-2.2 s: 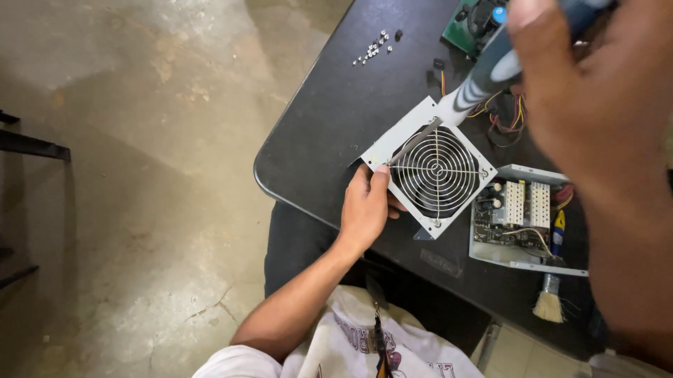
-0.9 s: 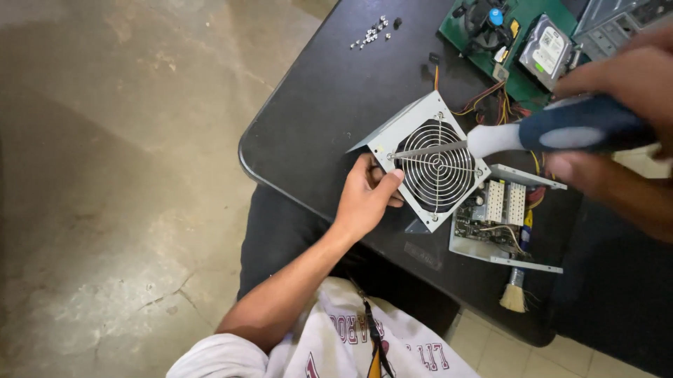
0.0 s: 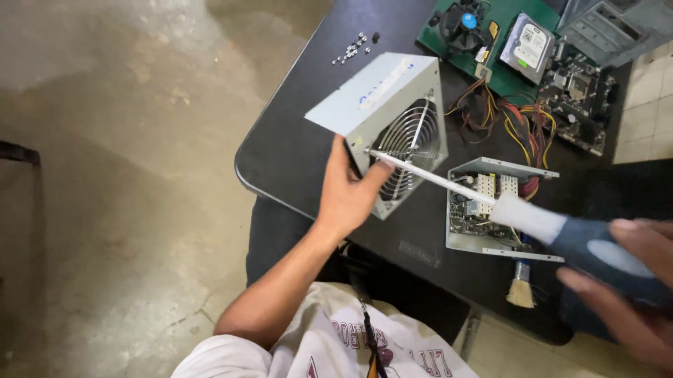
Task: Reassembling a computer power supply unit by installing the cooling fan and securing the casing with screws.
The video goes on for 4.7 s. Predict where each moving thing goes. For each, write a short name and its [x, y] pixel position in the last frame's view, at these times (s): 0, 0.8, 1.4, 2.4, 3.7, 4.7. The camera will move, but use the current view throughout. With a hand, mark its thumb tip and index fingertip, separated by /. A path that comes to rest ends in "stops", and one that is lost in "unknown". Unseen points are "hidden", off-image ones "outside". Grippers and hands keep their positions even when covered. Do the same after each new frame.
grey power supply cover with fan: [387, 128] [366, 120] [370, 122] [383, 125] [377, 120] [363, 126]
long screwdriver with blue-grey handle: hidden [431, 248] [424, 256] [421, 265] [418, 254] [386, 254]
left hand: [390, 159]/[368, 120] [358, 167]/[346, 128] [360, 176]/[356, 151] [364, 185]/[365, 165] [357, 179]/[360, 143] [332, 196]/[329, 175]

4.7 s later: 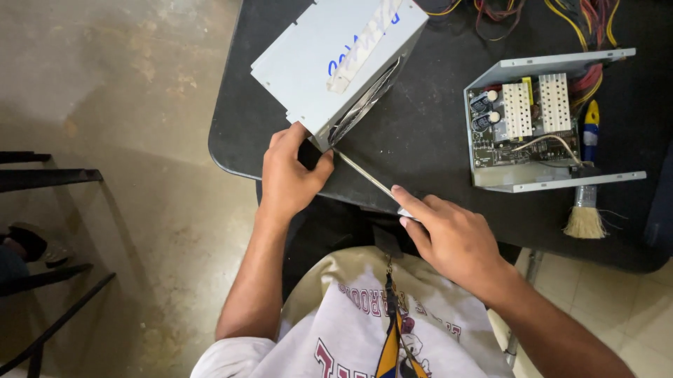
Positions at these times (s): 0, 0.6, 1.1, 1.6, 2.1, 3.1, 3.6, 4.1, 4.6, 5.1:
grey power supply cover with fan: [342, 65] [339, 66] [336, 71] [332, 86] [300, 118] [311, 145] [313, 150] [316, 144] stops
long screwdriver with blue-grey handle: [403, 208] [400, 208] [391, 206] [407, 230] [428, 222] [423, 232] [420, 232] [454, 243] [458, 233] [454, 233]
left hand: [329, 157]/[319, 135] [326, 155]/[315, 132] [326, 157]/[316, 137] [310, 177]/[306, 149] [318, 61]/[326, 67] [404, 90]/[392, 148] [405, 100]/[395, 139] [389, 71]/[405, 128] [415, 60]/[407, 137] [414, 61]/[405, 132]
right hand: [412, 221]/[391, 187] [407, 221]/[392, 190] [394, 224]/[384, 199] [419, 256]/[403, 211] [444, 260]/[434, 227] [430, 264]/[441, 236] [427, 257]/[433, 235] [465, 274]/[471, 247] [473, 265]/[482, 238] [466, 263]/[480, 244]

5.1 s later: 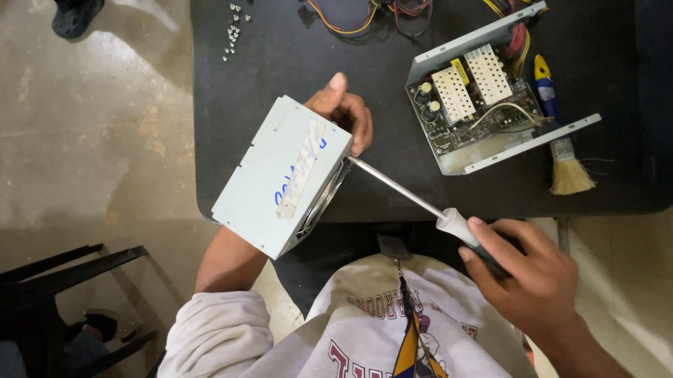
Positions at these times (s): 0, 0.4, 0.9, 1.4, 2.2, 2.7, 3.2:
grey power supply cover with fan: [283, 176] [283, 177] [287, 181] [287, 181] [294, 187] [290, 181] [282, 184]
long screwdriver with blue-grey handle: [447, 219] [457, 222] [452, 224] [453, 224] [459, 222] [462, 226] [537, 215]
left hand: [341, 79]/[359, 142] [346, 79]/[360, 143] [353, 83]/[359, 145] [350, 81]/[361, 144] [370, 90]/[362, 149] [373, 92]/[366, 149] [334, 99]/[357, 155]
right hand: [468, 246]/[474, 224] [479, 243]/[487, 239] [477, 256]/[490, 231] [481, 254]/[490, 226] [481, 247]/[489, 228] [492, 252]/[485, 226] [575, 244]/[567, 220]

